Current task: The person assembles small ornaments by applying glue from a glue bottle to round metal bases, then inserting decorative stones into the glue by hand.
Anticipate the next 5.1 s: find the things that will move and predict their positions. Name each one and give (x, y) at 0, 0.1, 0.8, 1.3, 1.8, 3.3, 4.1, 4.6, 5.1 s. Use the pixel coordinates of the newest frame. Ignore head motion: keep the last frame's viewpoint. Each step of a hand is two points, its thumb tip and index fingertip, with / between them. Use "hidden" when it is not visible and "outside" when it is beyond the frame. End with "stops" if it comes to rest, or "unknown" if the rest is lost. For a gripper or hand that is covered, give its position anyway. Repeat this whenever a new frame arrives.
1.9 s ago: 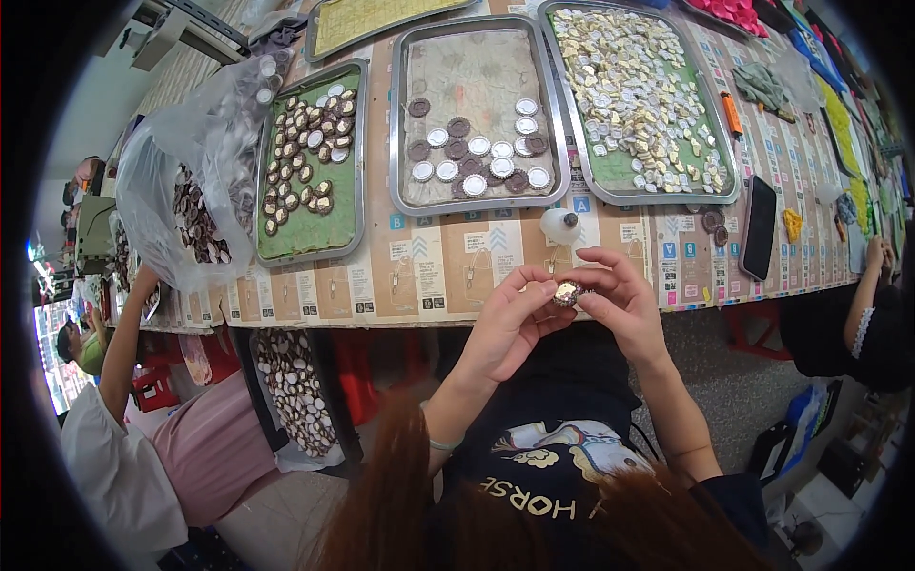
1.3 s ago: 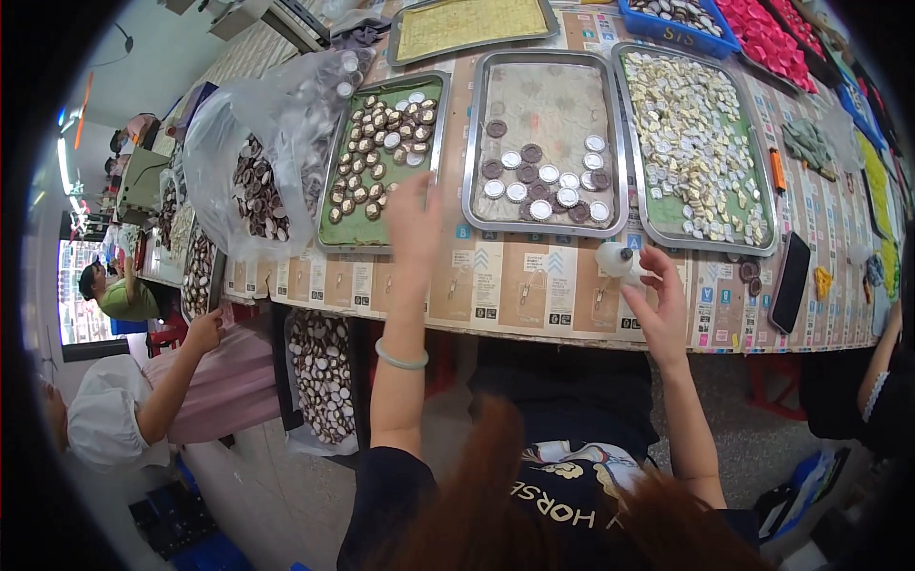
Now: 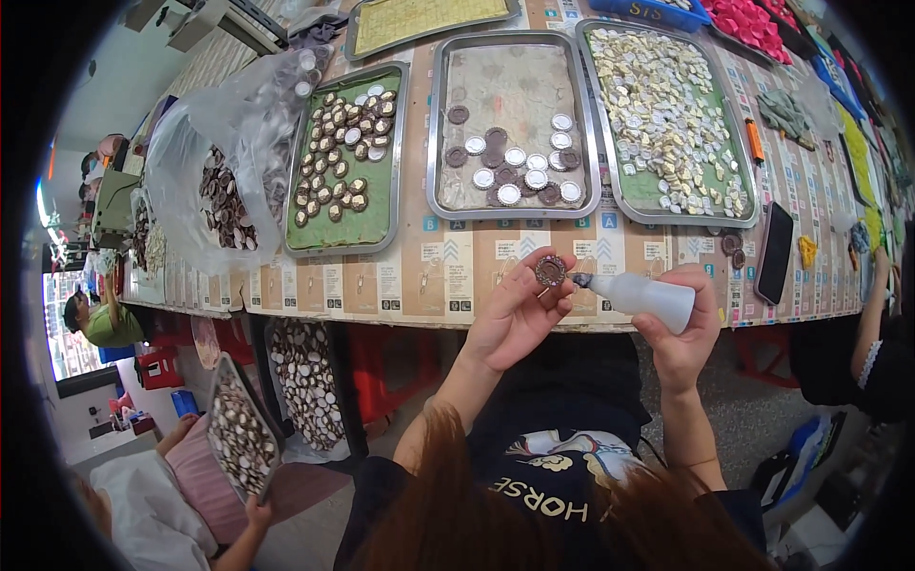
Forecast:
translucent glue bottle: (643, 297) (642, 296) (639, 296) (638, 297) (607, 253) (582, 242) stops
round brown metal base: (549, 271) (551, 272) (553, 275) (552, 277) (533, 268) (587, 293) (586, 297) stops
gold decorative stone: hidden hidden hidden hidden hidden (627, 260) (586, 294) stops
left hand: (526, 274)/(549, 250) (527, 274)/(550, 251) (527, 274)/(555, 255) (529, 279)/(552, 257) (525, 278)/(531, 250) (571, 299)/(586, 271) (574, 303)/(583, 275) (578, 300)/(585, 282) (575, 295)/(582, 285)
right hand: (630, 320)/(663, 284) (628, 317)/(660, 285) (625, 314)/(656, 289) (624, 315)/(656, 290) (604, 268)/(621, 240) (642, 256)/(631, 249) (602, 308)/(601, 294) (592, 320)/(598, 280) (595, 321)/(607, 270)

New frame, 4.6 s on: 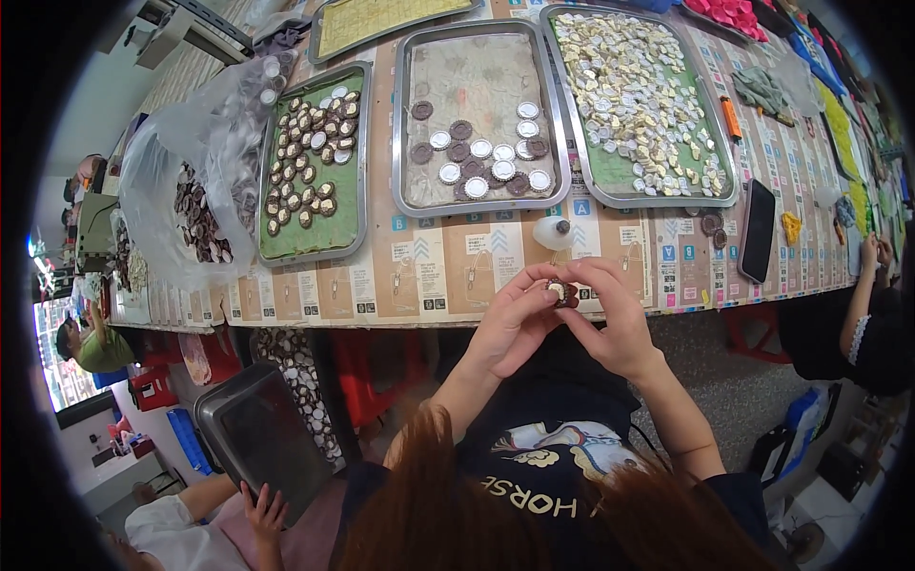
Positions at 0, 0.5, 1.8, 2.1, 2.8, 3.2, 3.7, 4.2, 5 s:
translucent glue bottle: (553, 231) (553, 231) (572, 245) (547, 277) (615, 277) (612, 280) (610, 280) (613, 281) (553, 234)
round brown metal base: (449, 173) (449, 173) hidden hidden (518, 255) (524, 262) (526, 266) (510, 260) (486, 252)
left hand: (552, 292)/(559, 272) (549, 286)/(556, 275) (460, 188)/(460, 173) (512, 239)/(520, 213) (495, 261)/(514, 230) (499, 266)/(520, 242) (500, 267)/(525, 246) unknown
right hand: (568, 311)/(570, 270) (571, 312)/(581, 258) (563, 263)/(568, 231) (541, 298)/(540, 254) (602, 303)/(630, 261) (594, 306)/(630, 272) (596, 300)/(629, 272) (597, 302)/(631, 273) (551, 256)/(562, 215)

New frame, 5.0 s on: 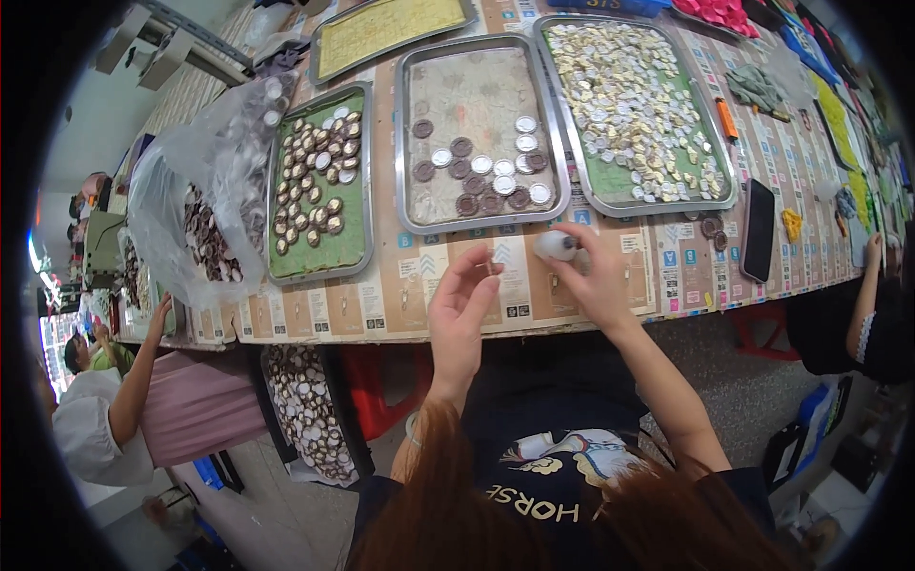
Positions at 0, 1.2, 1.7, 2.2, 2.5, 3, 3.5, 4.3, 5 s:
translucent glue bottle: (555, 246) (549, 247) (549, 247) (549, 247) (549, 247) (549, 247) (549, 247) (549, 247) (570, 261)
round brown metal base: (490, 267) (552, 292) (548, 296) (554, 295) (552, 292) (558, 305) (561, 310) (324, 212) hidden
round brown metal base: (423, 171) (423, 171) (423, 171) (423, 171) (423, 171) (423, 171) (423, 171) (423, 171) (524, 258)
gold decorative stone: hidden hidden (567, 287) (554, 293) (552, 289) (552, 304) (560, 308) (323, 212) hidden
left hand: (492, 280)/(486, 250) (533, 298)/(550, 273) (529, 298)/(551, 278) (542, 302)/(552, 278) (539, 299)/(549, 276) (548, 304)/(552, 289) (548, 305)/(552, 292) (337, 203)/(329, 193) (520, 248)/(525, 233)
right hand: (554, 267)/(564, 227) (583, 285)/(583, 275) (581, 296)/(579, 281) (571, 303)/(567, 291) (566, 313)/(561, 292) (561, 323)/(564, 280) (570, 320)/(570, 282) (561, 275)/(575, 228) (570, 276)/(567, 237)

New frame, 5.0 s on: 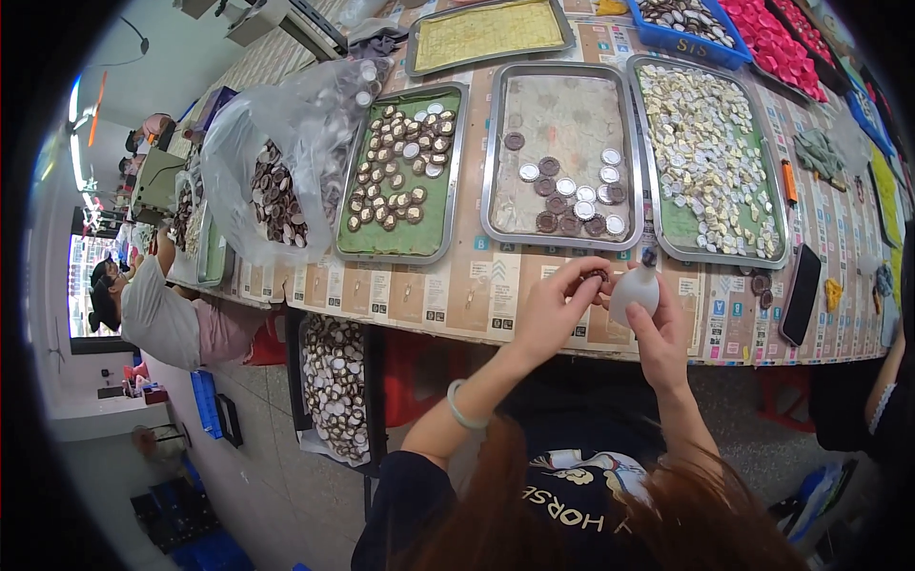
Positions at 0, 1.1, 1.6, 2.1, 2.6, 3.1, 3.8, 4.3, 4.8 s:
translucent glue bottle: (635, 291) (668, 324) (668, 313) (668, 303) (667, 293) (622, 278) stops
round brown metal base: (593, 281) (592, 300) (596, 301) (593, 302) (572, 298) (561, 281) (590, 308) (612, 318) (615, 324)
gold decorative stone: hidden hidden hidden hidden hidden hidden hidden (638, 322) (613, 322)
left hand: (590, 271)/(596, 258) (567, 296)/(592, 281) (570, 295)/(597, 284) (569, 297)/(594, 286) (560, 295)/(567, 285) (558, 304)/(555, 273) (570, 319)/(582, 287) (593, 322)/(607, 298) (602, 328)/(614, 308)
right hand: (632, 305)/(634, 269) (650, 343)/(682, 319) unknown

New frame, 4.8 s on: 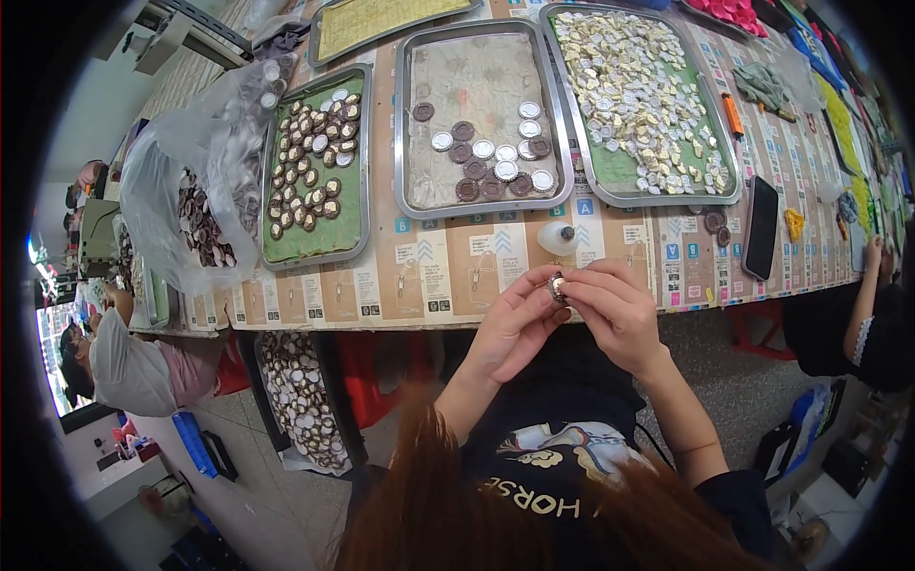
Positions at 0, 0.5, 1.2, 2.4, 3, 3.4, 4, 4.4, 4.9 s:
translucent glue bottle: (558, 237) (558, 237) (558, 237) (584, 240) (610, 249) (620, 277) (613, 275) (617, 277) (636, 260)
round brown metal base: (459, 151) (459, 151) (459, 151) (469, 155) (523, 256) (524, 257) (528, 263) (528, 263) (512, 260)
left hand: (545, 293)/(555, 270) (550, 294)/(557, 276) (513, 275)/(515, 262) (478, 168)/(471, 151) (508, 259)/(525, 237) (504, 261)/(520, 237) (505, 263)/(529, 244) (506, 265)/(527, 244) (504, 267)/(506, 245)
right hand: (578, 300)/(570, 285) (568, 314)/(568, 266) (576, 308)/(572, 265) (577, 258)/(580, 220) (607, 272)/(607, 234) (606, 299)/(640, 260) (598, 296)/(628, 268) (600, 297)/(631, 272) (625, 277)/(651, 252)

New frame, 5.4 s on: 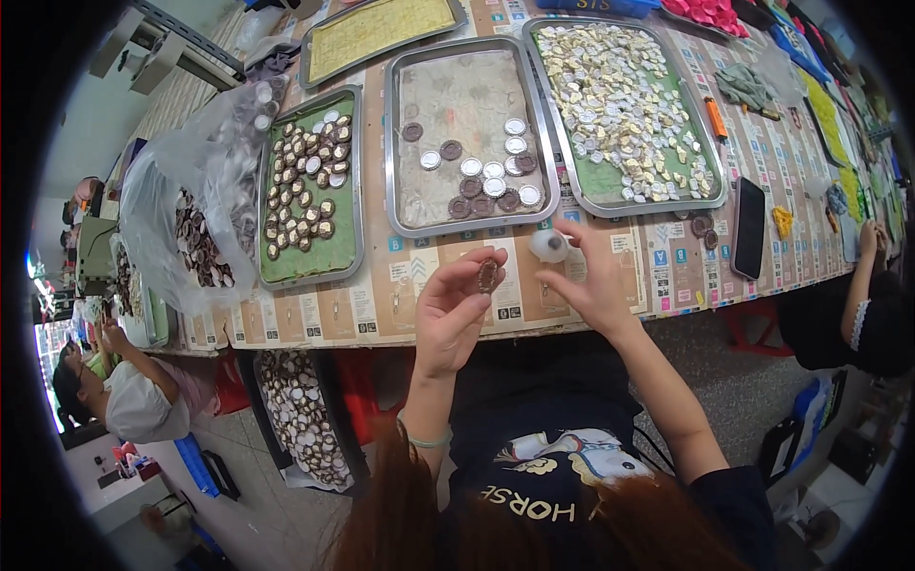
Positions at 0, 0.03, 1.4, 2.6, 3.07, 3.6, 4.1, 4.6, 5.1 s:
translucent glue bottle: (549, 244) (546, 244) (546, 244) (546, 244) (546, 244) (546, 244) (546, 244) (549, 241) (606, 255)
round brown metal base: (488, 276) (483, 278) (531, 283) (551, 294) (554, 299) (552, 307) (466, 255) hidden hidden
round brown metal base: (429, 160) (429, 160) (429, 160) (429, 160) (429, 160) (429, 160) (429, 160) (429, 160) (486, 226)
gold decorative stone: hidden hidden hidden (551, 290) (548, 296) (549, 306) (466, 255) hidden hidden
left hand: (485, 304)/(475, 263) (480, 307)/(469, 265) (513, 287)/(529, 264) (538, 301)/(549, 277) (546, 301)/(551, 279) (541, 302)/(541, 285) (443, 256)/(448, 245) (423, 172)/(415, 155) (468, 230)/(481, 196)
right hand: (555, 260)/(565, 226) (558, 257)/(568, 224) (638, 188)/(639, 181) (569, 301)/(566, 289) (563, 313)/(560, 274) (560, 323)/(563, 269) (576, 303)/(573, 263) (547, 263)/(553, 227) (598, 273)/(599, 230)

